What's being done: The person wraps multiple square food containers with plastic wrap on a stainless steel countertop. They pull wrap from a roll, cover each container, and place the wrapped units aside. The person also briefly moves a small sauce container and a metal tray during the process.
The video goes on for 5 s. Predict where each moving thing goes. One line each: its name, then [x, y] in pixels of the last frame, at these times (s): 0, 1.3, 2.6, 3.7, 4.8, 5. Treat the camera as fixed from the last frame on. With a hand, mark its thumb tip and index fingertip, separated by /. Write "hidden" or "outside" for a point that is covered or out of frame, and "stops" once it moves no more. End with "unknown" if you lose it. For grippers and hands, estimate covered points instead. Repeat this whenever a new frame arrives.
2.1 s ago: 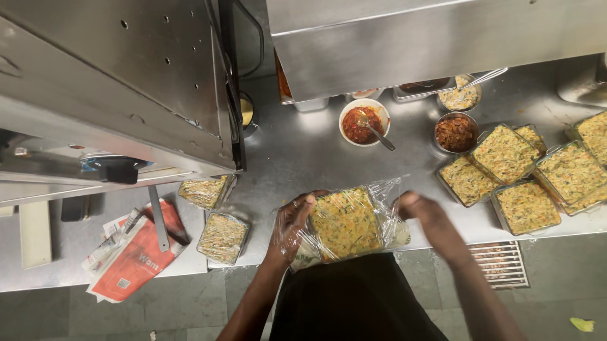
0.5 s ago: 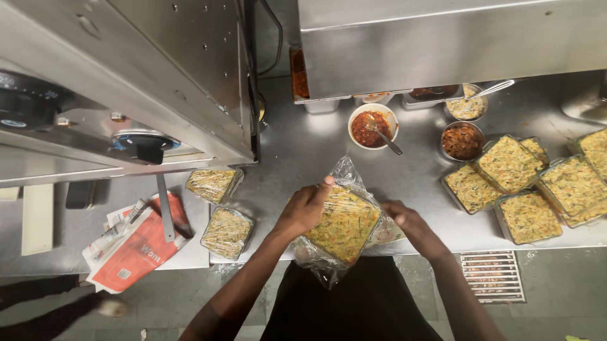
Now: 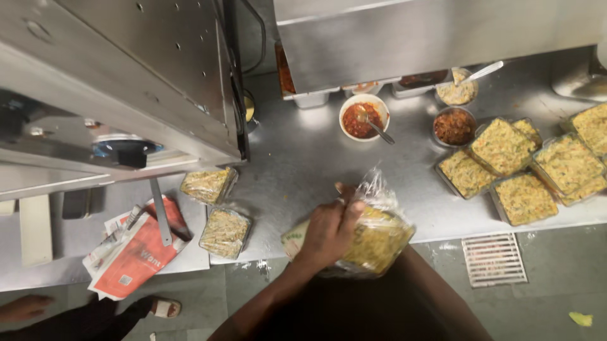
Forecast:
square glass food container: [374, 240] [384, 255] [357, 206] [351, 207] [343, 186] [330, 181]
roll of plastic wrap with green print: [327, 237] hidden [343, 235] stops
left hand: [345, 198]/[351, 206] [302, 201]/[323, 237] [309, 180]/[328, 185] [318, 163]/[343, 175] [295, 177]/[318, 171] [294, 185]/[315, 176]
right hand: [345, 202]/[342, 208] [378, 194]/[374, 194] [416, 151]/[368, 174] [377, 147]/[342, 161] [348, 192]/[344, 182] [410, 204]/[388, 166]

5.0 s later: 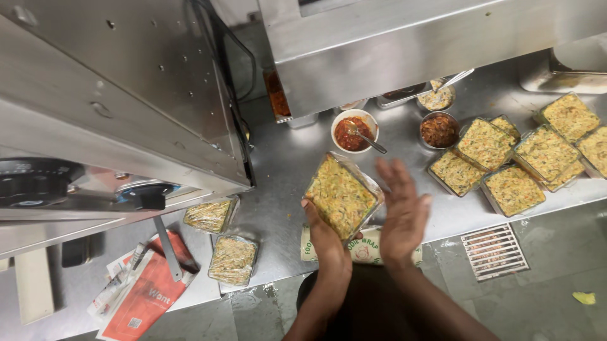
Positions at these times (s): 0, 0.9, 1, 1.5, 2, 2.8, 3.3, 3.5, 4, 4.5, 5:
square glass food container: [341, 196] [268, 211] [276, 210] [272, 214] stops
square glass food container: [485, 144] [485, 144] [485, 144] [485, 144] [485, 144] [477, 146] [382, 196] [380, 198] [394, 194] stops
roll of plastic wrap with green print: [361, 246] [363, 238] [370, 236] [387, 228] [401, 222] [412, 232] [415, 247] [408, 246] stops
left hand: [306, 205]/[323, 193] [253, 227]/[266, 228] [259, 224]/[271, 226] [315, 222]/[293, 230] [386, 241]/[354, 219] [388, 245]/[366, 223] [375, 244]/[367, 236] [365, 243]/[366, 246] [388, 237]/[388, 239] [356, 239]/[358, 243] [362, 241]/[364, 245]
right hand: [422, 206]/[393, 173] [409, 227]/[417, 211] [422, 216]/[426, 208] [434, 197]/[432, 190] [468, 188]/[498, 157] [463, 178]/[476, 116] [377, 220]/[367, 176] [384, 222]/[372, 180] [417, 244]/[402, 237] [417, 229]/[417, 227] [423, 237]/[423, 230]

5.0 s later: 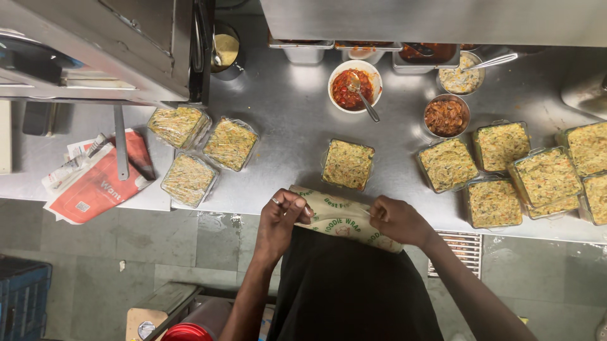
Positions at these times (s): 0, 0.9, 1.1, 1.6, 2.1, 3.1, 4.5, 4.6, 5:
square glass food container: [347, 165] [347, 165] [347, 165] [347, 165] [347, 165] [347, 165] [346, 167] [347, 169] [351, 177]
roll of plastic wrap with green print: [345, 219] [341, 213] [344, 212] [346, 203] [348, 210] stops
left hand: [301, 200]/[302, 205] [320, 231]/[317, 210] [316, 195]/[311, 192] [325, 219]/[327, 219] [334, 133]/[333, 135] [290, 136]/[292, 127] [326, 144]/[327, 154] [325, 143]/[327, 154] [329, 146]/[331, 145]
right hand: [370, 219]/[373, 214] [377, 222]/[381, 214] [379, 204]/[379, 194] [391, 238]/[385, 231] [383, 146]/[382, 146] [394, 155]/[394, 141] [348, 137]/[341, 138] [344, 135]/[341, 147] [377, 147]/[374, 151]

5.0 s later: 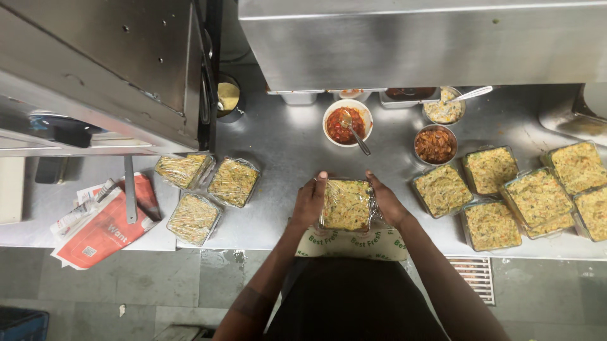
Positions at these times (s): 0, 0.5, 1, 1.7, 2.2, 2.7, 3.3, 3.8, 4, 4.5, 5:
square glass food container: [346, 205] [339, 211] [335, 244] [314, 184] [335, 207] [350, 230] [337, 243] [344, 231] [351, 238] [369, 261] [326, 297]
roll of plastic wrap with green print: [347, 242] [347, 243] [329, 196] [332, 256] [342, 251] [342, 251] [342, 251] [342, 241] [337, 245] [345, 234] [352, 224]
left hand: [323, 176]/[325, 174] [311, 187]/[314, 187] [313, 214]/[314, 215] [275, 172]/[286, 171] [307, 186]/[309, 184] [271, 218]/[291, 215] [323, 193]/[319, 218] [317, 193]/[323, 208] [318, 200]/[325, 211] [296, 229]/[330, 212] [260, 241]/[268, 217]
right hand: [369, 173]/[367, 176] [399, 216]/[395, 202] [379, 177]/[375, 171] [389, 224]/[386, 204] [406, 194]/[420, 173] [364, 183]/[375, 202] [361, 186]/[352, 182] [344, 209]/[344, 200] [322, 208]/[324, 197] [321, 211]/[322, 198] [328, 226]/[327, 211]

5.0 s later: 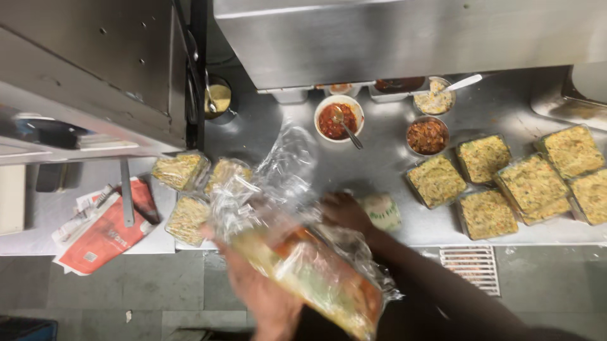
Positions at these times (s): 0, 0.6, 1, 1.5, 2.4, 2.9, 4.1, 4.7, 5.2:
square glass food container: [303, 275] [359, 279] [343, 209] [355, 229] [354, 212] [329, 219] [230, 175] [219, 178] [219, 178]
roll of plastic wrap with green print: [349, 218] [329, 204] stops
left hand: [249, 229]/[260, 208] [329, 220]/[316, 210] [287, 196]/[298, 181] [325, 185]/[327, 191] [306, 204]/[322, 200] [281, 220]/[301, 208] [208, 179]/[220, 193] [187, 256]/[171, 267] [205, 312]/[198, 327]
right hand: [326, 221]/[324, 206] [359, 242]/[319, 205] [390, 193]/[345, 193] [377, 193]/[358, 201] [378, 178]/[329, 178] [335, 203]/[305, 200] [374, 215]/[344, 212] [482, 140]/[474, 143] [536, 80]/[547, 77]

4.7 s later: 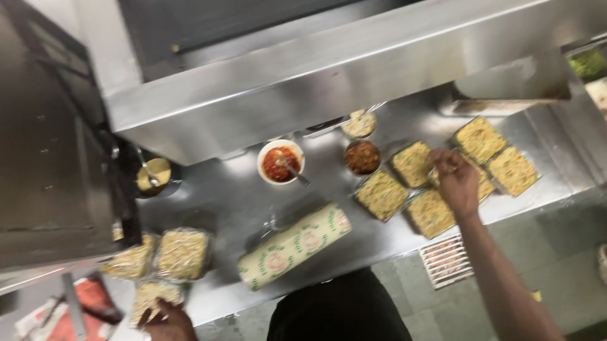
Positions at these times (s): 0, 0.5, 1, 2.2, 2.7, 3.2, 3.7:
roll of plastic wrap with green print: [295, 245] [295, 245] [295, 245] [295, 245] [306, 229] [285, 247] [293, 241]
left hand: [161, 295]/[145, 308] outside [256, 336]/outside [277, 309]/[280, 317] [260, 232]/[236, 242] [249, 241]/[228, 239] [275, 213]/[270, 211]
right hand: [438, 156]/[432, 159] [487, 89]/[496, 85] [471, 71]/[476, 70] [527, 65]/[526, 68] [382, 198]/[389, 184] [340, 237]/[348, 227] [343, 225]/[355, 214]

